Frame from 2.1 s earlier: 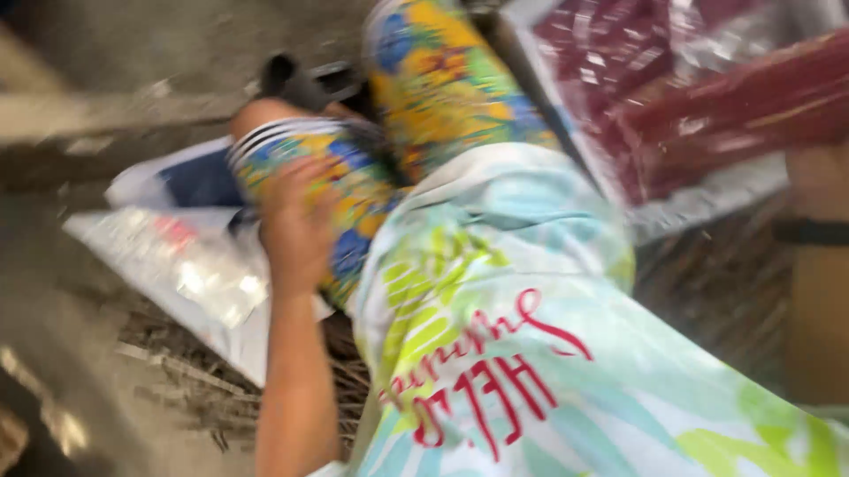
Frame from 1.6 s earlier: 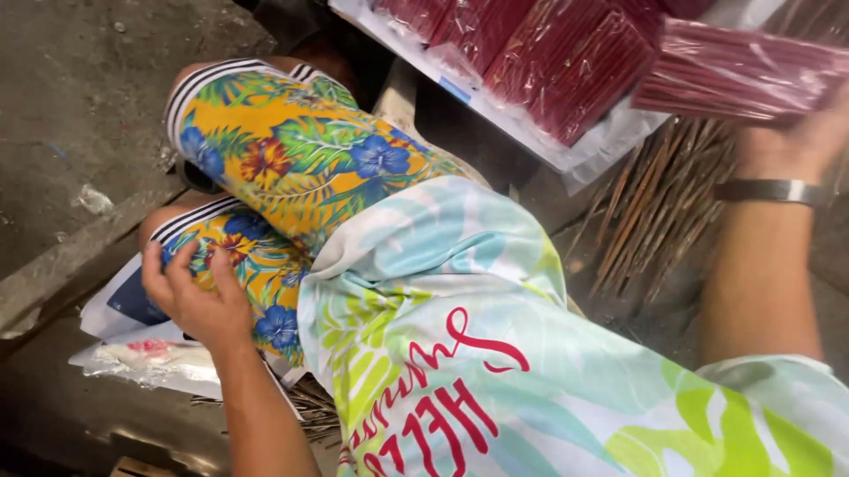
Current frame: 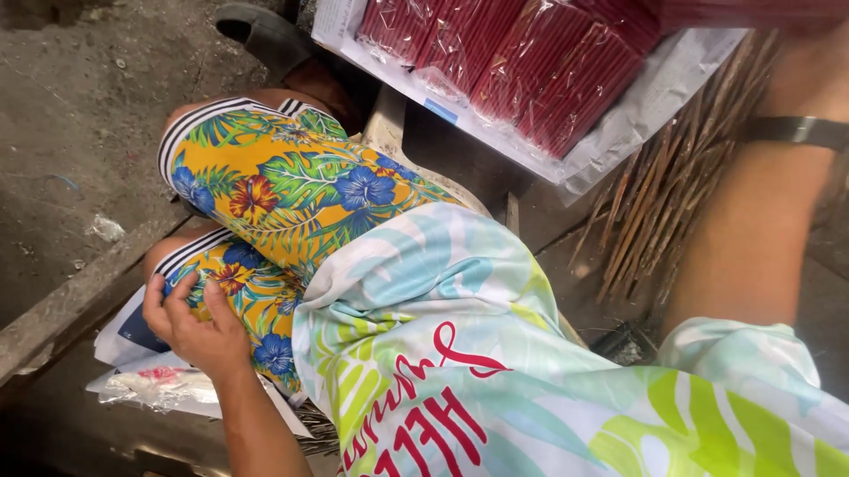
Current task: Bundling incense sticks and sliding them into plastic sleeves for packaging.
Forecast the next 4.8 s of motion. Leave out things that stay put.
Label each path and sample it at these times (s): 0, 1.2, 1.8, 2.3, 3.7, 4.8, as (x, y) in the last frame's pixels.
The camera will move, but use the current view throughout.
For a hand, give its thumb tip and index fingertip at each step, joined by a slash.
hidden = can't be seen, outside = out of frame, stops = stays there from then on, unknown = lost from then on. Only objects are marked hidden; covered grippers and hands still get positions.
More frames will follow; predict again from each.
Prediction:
wrapped pack of red sticks: (749, 11) (657, 19) (639, 8) outside outside outside
left hand: (205, 282)/(194, 277) (202, 296)/(191, 288) (200, 291)/(189, 284) (197, 291)/(187, 284) outside outside
right hand: outside (705, 2)/outside (647, 62)/(634, 58) (588, 19)/outside (373, 240)/(315, 193) (154, 166)/(132, 140)

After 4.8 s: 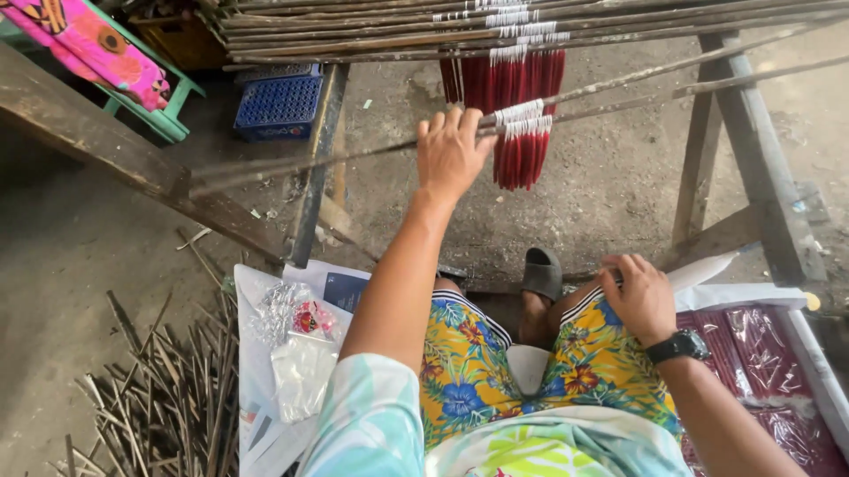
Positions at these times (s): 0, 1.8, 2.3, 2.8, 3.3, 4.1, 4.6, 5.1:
long wooden rod: (584, 113) hidden hidden (469, 205) (583, 206) stops
long wooden rod: (531, 106) hidden hidden (452, 189) (541, 181) stops
bunch of red incense sticks: (521, 155) hidden hidden (517, 269) (525, 248) stops
clear plastic sleeve: hidden (307, 370) (268, 346) (284, 317) (534, 428) (637, 337) (603, 376) (554, 398)
left hand: (492, 143)/(476, 124) (314, 381)/(307, 389) (262, 354)/(250, 363) (291, 354)/(299, 347) (516, 422)/(529, 401) (271, 350)/(277, 359) (282, 394)/(263, 402) (461, 395)/(472, 337)

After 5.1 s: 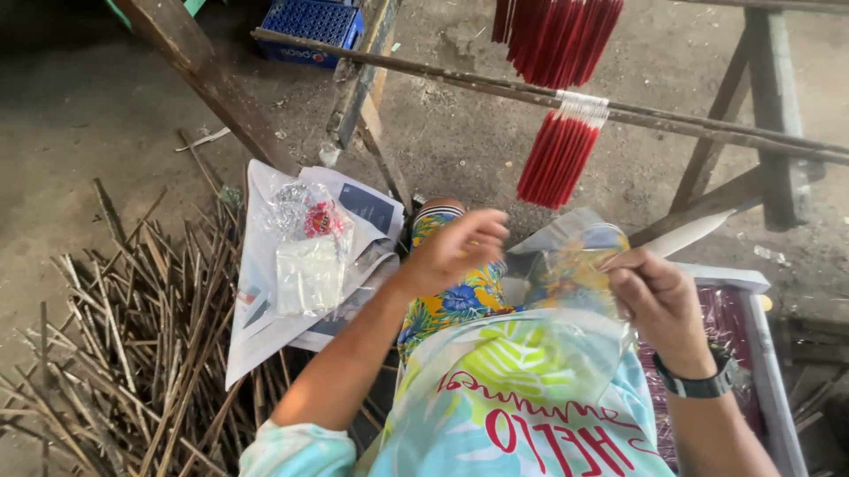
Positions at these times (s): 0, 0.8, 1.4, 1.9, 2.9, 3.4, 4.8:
long wooden rod: (624, 118) (624, 118) (624, 118) (624, 118) (662, 109) (625, 112) (634, 121)
long wooden rod: (577, 101) (577, 101) (577, 101) (577, 101) (612, 100) (583, 91) (583, 91)
bunch of red incense sticks: (558, 159) (558, 159) (558, 159) (558, 159) (587, 138) (554, 132) (574, 149)
bunch of red incense sticks: hidden hidden hidden hidden (584, 133) (596, 119) (596, 119)
clear plastic sleeve: (573, 265) (579, 266) (586, 265) (597, 257) (542, 271) (533, 278) (541, 271)
left hand: (492, 251)/(502, 218) (579, 288)/(549, 285) (579, 291)/(572, 292) (557, 267)/(555, 275) (579, 113)/(567, 129) (546, 103)/(560, 107) (594, 137)/(594, 147)
right hand: (617, 278)/(603, 277) (539, 307)/(554, 278) (592, 287)/(580, 261) (618, 255)/(624, 251) (559, 300)/(560, 289) (560, 300)/(557, 288) (569, 280)/(566, 281)

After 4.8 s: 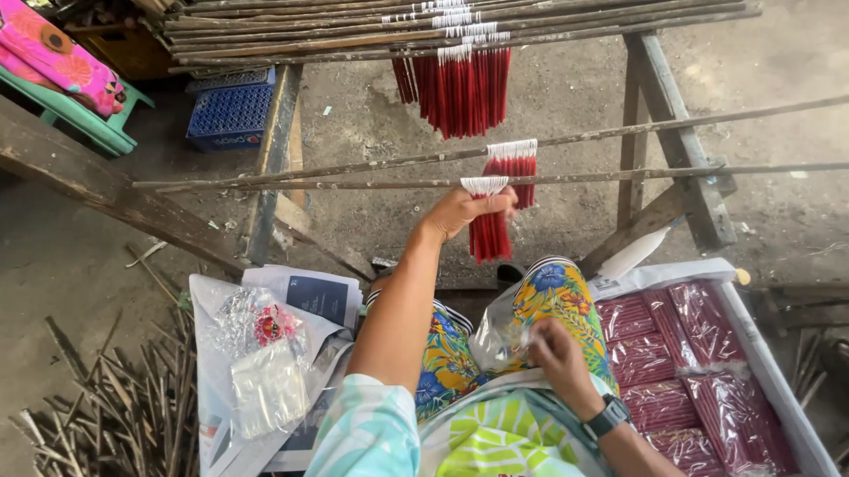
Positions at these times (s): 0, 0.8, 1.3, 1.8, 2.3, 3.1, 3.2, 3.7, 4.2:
long wooden rod: (497, 150) (497, 150) (497, 150) (497, 150) (497, 150) (497, 150) (488, 148) (429, 167) (439, 166)
bunch of red incense sticks: (513, 172) (513, 172) (513, 172) (513, 172) (513, 172) (513, 172) (513, 166) (447, 213) (456, 238)
clear plastic sleeve: (501, 334) (519, 289) (508, 298) (496, 300) (490, 281) (502, 267) (506, 268) (512, 266) (497, 274)
left hand: (508, 201)/(513, 206) (514, 230)/(507, 214) (510, 214)/(496, 199) (509, 231)/(498, 212) (468, 250)/(477, 253) (486, 192)/(475, 157) (517, 169)/(503, 129) (473, 195)/(468, 205) (481, 223)/(476, 216)
right hand: (532, 337)/(529, 339) (517, 281)/(513, 280) (506, 297)/(506, 293) (519, 269)/(512, 272) (518, 262)/(520, 258) (514, 264)/(515, 251) (513, 259)/(512, 250) (529, 263)/(528, 261) (493, 281)/(498, 279)

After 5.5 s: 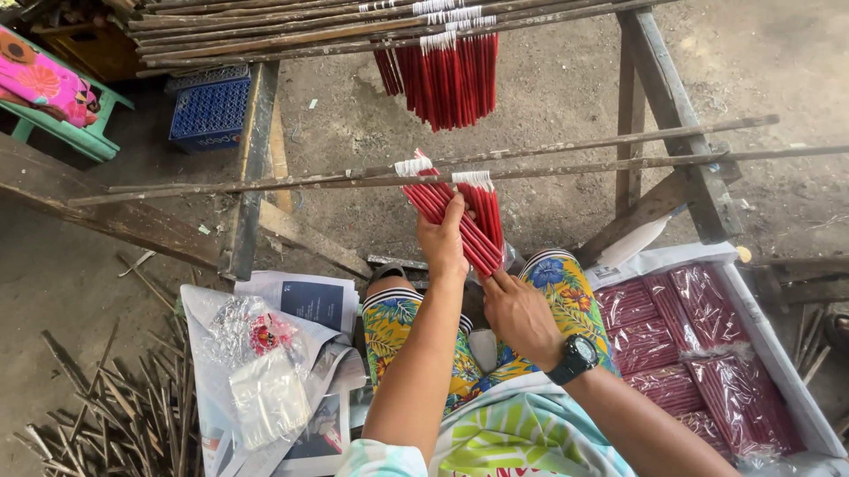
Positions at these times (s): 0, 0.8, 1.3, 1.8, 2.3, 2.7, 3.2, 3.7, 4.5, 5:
bunch of red incense sticks: (486, 215) (489, 219) (501, 221) (506, 217) (508, 213) (508, 213) (514, 210) (511, 211) (500, 206) (501, 209)
bunch of red incense sticks: (454, 223) (452, 222) (459, 224) (470, 224) (474, 222) (474, 219) stops
clear plastic sleeve: (507, 262) (503, 274) (493, 287) (491, 286) (489, 282) (488, 279) (489, 277) (489, 278) (483, 239) (486, 224)
left hand: (463, 197)/(449, 197) (472, 202)/(443, 198) (486, 219)/(464, 215) (480, 256)/(470, 247) (485, 252)/(473, 245) (484, 243)/(471, 239) (485, 274)/(488, 266) (472, 272)/(470, 272) (469, 217)/(465, 185) (442, 209)/(430, 211)
right hand: (484, 297)/(480, 283) (488, 316)/(472, 292) (506, 293)/(497, 276) (498, 289)/(500, 287) (492, 289)/(495, 288) (490, 286)/(489, 283) (498, 277)/(497, 272) (506, 269)/(513, 263) (502, 235)/(500, 231) (513, 202)/(515, 203)

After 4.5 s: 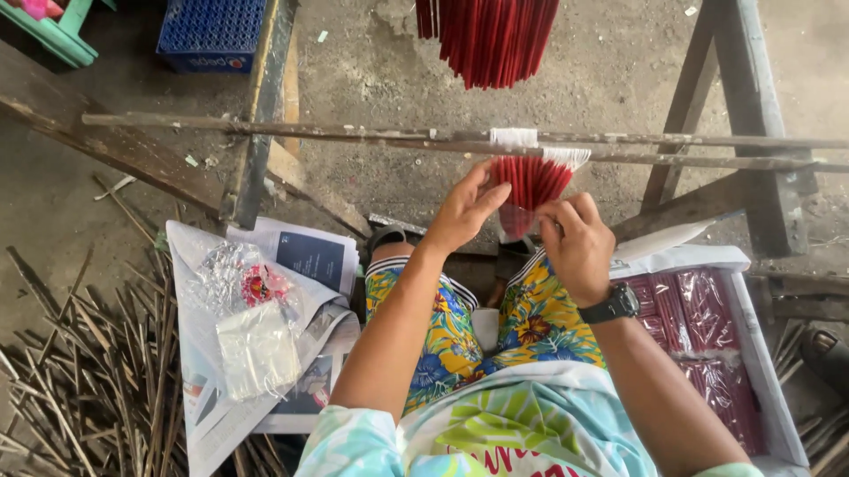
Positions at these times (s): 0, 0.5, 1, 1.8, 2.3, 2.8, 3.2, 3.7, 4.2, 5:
long wooden rod: (584, 156) (584, 156) (640, 157) (549, 460) (547, 450) (489, 413) (512, 433) (461, 447) outside outside
long wooden rod: (478, 135) (478, 135) (497, 157) outside (354, 435) outside hidden hidden hidden hidden
bunch of red incense sticks: (547, 186) (554, 190) (606, 204) outside (516, 468) (509, 439) (507, 443) (515, 463) (518, 450) (502, 451)
bunch of red incense sticks: (513, 183) (522, 190) (557, 200) hidden hidden hidden hidden hidden hidden hidden
clear plastic sleeve: (520, 219) (533, 205) (598, 215) outside (513, 474) (501, 447) (503, 450) outside (514, 467) (500, 467)
left hand: (511, 193)/(510, 156) (490, 181)/(475, 181) (473, 183)/(461, 157) outside/(458, 458) (305, 420)/(257, 433) outside outside/(398, 424) outside/(382, 472) outside outside
right hand: (541, 217)/(539, 213) (570, 185)/(571, 186) (674, 224)/(670, 224) outside/(499, 476) (541, 440)/(549, 426) (534, 409)/(541, 400) (513, 405)/(514, 396) (526, 474)/(519, 450) (520, 463)/(525, 442) (506, 476)/(511, 445)

